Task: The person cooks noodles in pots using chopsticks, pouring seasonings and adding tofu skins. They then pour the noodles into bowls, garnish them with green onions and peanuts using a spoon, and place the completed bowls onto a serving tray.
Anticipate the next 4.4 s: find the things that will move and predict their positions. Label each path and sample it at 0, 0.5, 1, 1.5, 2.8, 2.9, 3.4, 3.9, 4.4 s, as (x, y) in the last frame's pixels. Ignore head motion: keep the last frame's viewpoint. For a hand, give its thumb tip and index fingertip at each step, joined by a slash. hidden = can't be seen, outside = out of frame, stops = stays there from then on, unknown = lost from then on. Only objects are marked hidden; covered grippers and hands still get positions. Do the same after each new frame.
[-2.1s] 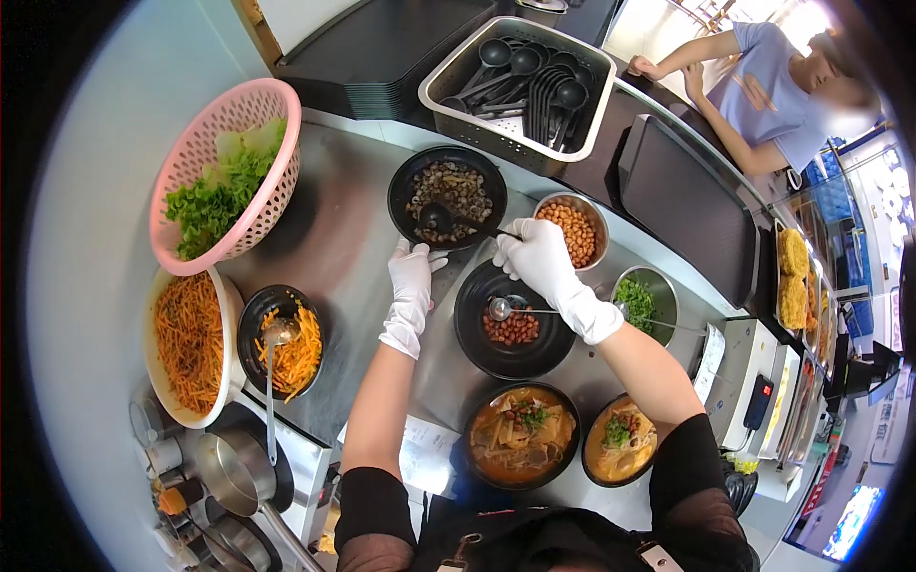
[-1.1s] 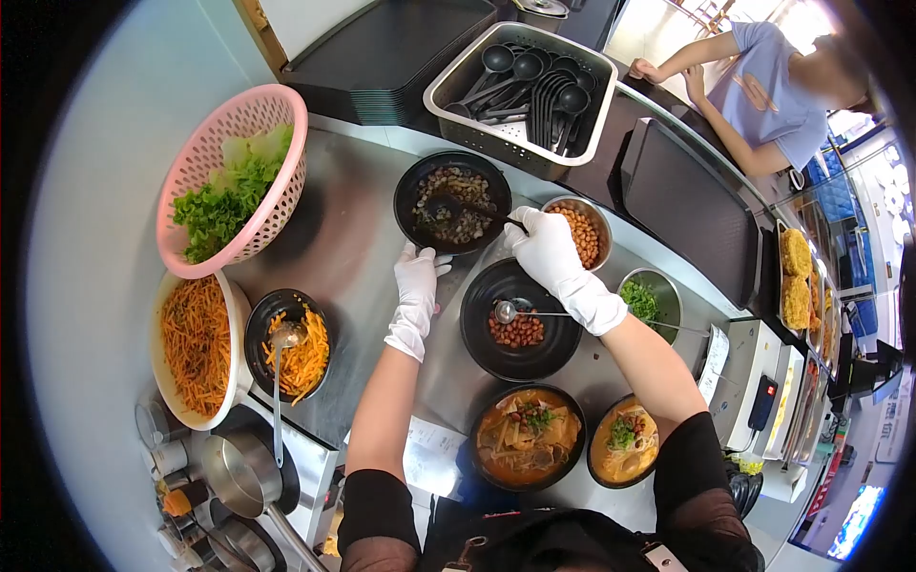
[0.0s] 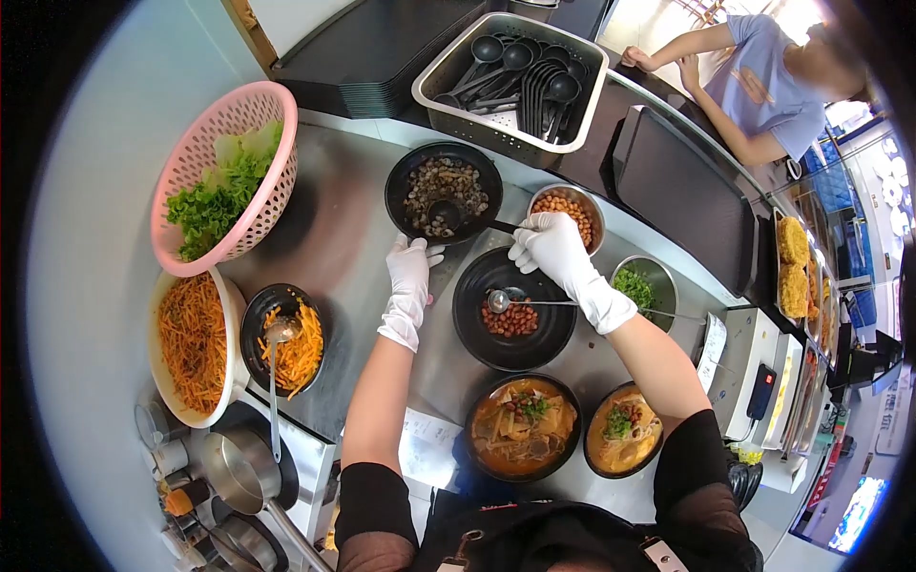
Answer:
black plastic serving ladle: (472, 220) (476, 224) (490, 212) (491, 223) (495, 212) (497, 197) (492, 216) (468, 223) (461, 229)
left hand: (421, 240)/(418, 226) (420, 241)/(414, 225) (419, 242)/(406, 233) (403, 309)/(389, 294) (412, 267)/(405, 257) (414, 250)/(401, 245) (422, 230)/(419, 225) (413, 221)/(413, 220) (414, 232)/(414, 222)
right hand: (520, 234)/(516, 241) (528, 225)/(522, 233) (542, 220)/(536, 226) (552, 231)/(545, 237) (538, 252)/(541, 237) (535, 240)/(538, 228) (534, 252)/(533, 239) (511, 238)/(504, 248) (514, 233)/(506, 239)

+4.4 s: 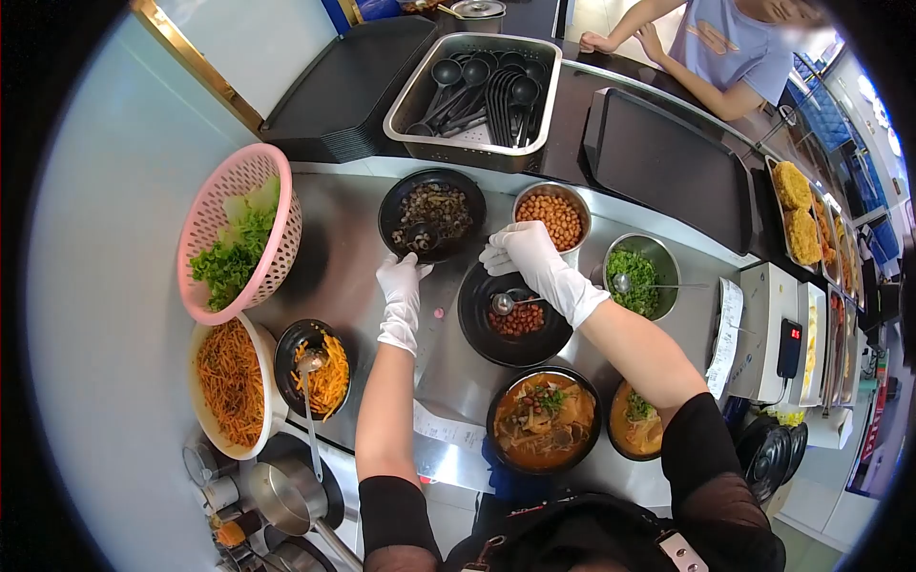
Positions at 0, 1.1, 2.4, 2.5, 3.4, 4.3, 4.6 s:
black plastic serving ladle: (447, 243) (454, 231) (630, 293) (678, 338) (523, 300) (453, 230) (451, 235)
left hand: (412, 254)/(411, 245) (412, 250)/(408, 238) (398, 274)/(390, 266) (404, 292)/(395, 282) (406, 412)/(400, 392) (415, 294)/(412, 276) (425, 299)/(423, 285)
right hand: (495, 237)/(490, 244) (490, 242)/(489, 249) (698, 329)/(686, 329) (731, 381)/(721, 378) (578, 342)/(569, 340) (494, 256)/(495, 253) (493, 262)/(501, 246)

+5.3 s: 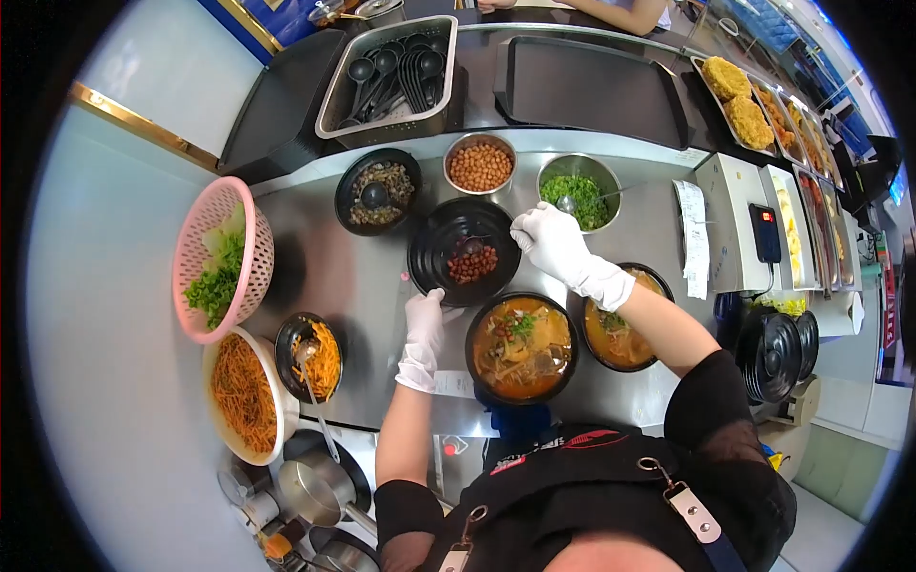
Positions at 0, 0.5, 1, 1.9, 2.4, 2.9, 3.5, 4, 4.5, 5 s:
black bowl of red peanuts: (464, 253) (484, 285) (468, 298) (430, 332) (409, 322) (448, 264) (463, 249) stops
small long-handled metal spoon: (494, 239) (520, 272) (511, 274) (513, 318) (521, 303) (482, 250) stops
black bowl of noodle soup with tofu skin: (521, 347) (521, 347) (521, 347) (521, 347) (521, 347) (521, 347) (521, 347) (521, 347) (523, 349) (550, 303)
left hand: (441, 290)/(446, 288) (453, 326)/(455, 343) (437, 343)/(439, 362) (413, 372)/(422, 380) (396, 366)/(401, 364) (428, 303)/(431, 309) (346, 192)/(345, 204) (426, 302)/(430, 310) (471, 347)/(475, 334) (481, 297)/(489, 282)
right hand: (518, 238)/(518, 233) (565, 308)/(559, 294) (554, 327)/(550, 317) (576, 303)/(564, 313) (577, 344)/(568, 333) (515, 251)/(507, 248) (615, 236)/(605, 224) (597, 387)/(586, 392) (577, 362)/(564, 351) (631, 307)/(602, 306)

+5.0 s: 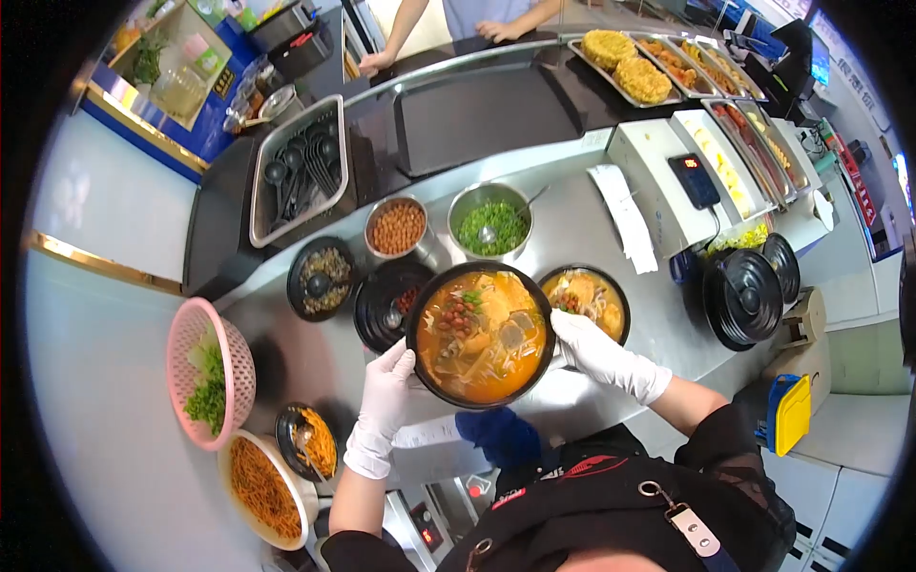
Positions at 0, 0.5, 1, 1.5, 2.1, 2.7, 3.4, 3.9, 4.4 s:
black bowl of noodle soup with tofu skin: (481, 335) (467, 145) (449, 118) (422, 107) stops
black bowl of noodle soup with tofu puffs: (584, 310) (584, 310) (584, 310) (584, 310) (587, 314) (574, 155) (516, 94) stops
left hand: (413, 350)/(420, 334) (409, 149)/(420, 146) (404, 116)/(413, 118) (489, 281)/(490, 274) (540, 332)/(539, 312) (521, 162)/(526, 151) (477, 98)/(480, 99) (321, 186)/(319, 196) (352, 120)/(349, 124)
right hand: (552, 313)/(529, 321) (527, 101)/(502, 129) (494, 77)/(477, 104) (638, 234)/(627, 237) (635, 307)/(622, 300) (628, 147)/(612, 150) (556, 77)/(546, 85) (585, 67)/(574, 78) (414, 116)/(413, 120)

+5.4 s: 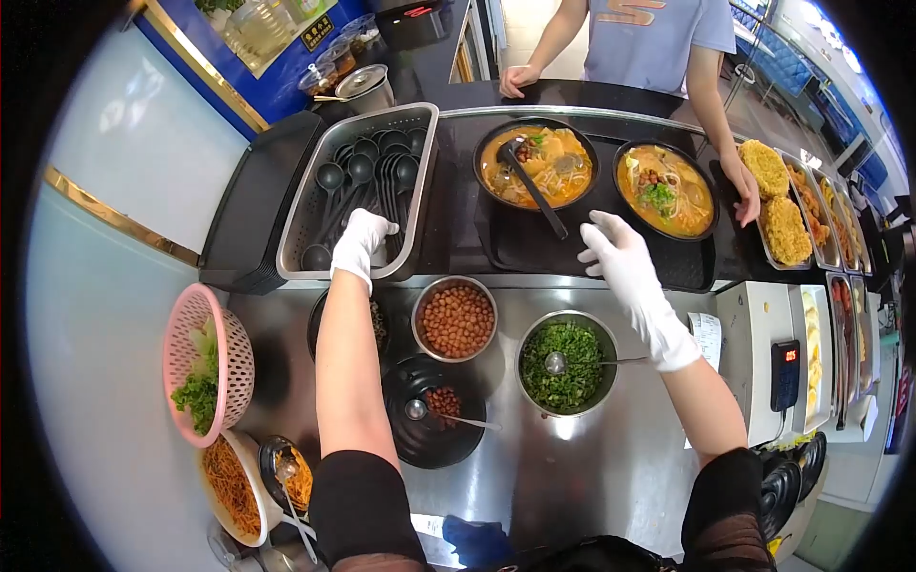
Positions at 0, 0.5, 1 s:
black plastic soup spoon: hidden (496, 143) (740, 189)
left hand: (392, 226)/(383, 236) (530, 211)/(535, 212) (703, 252)/(700, 246)
right hand: (583, 227)/(586, 223) (587, 269)/(553, 277) (743, 261)/(731, 275)

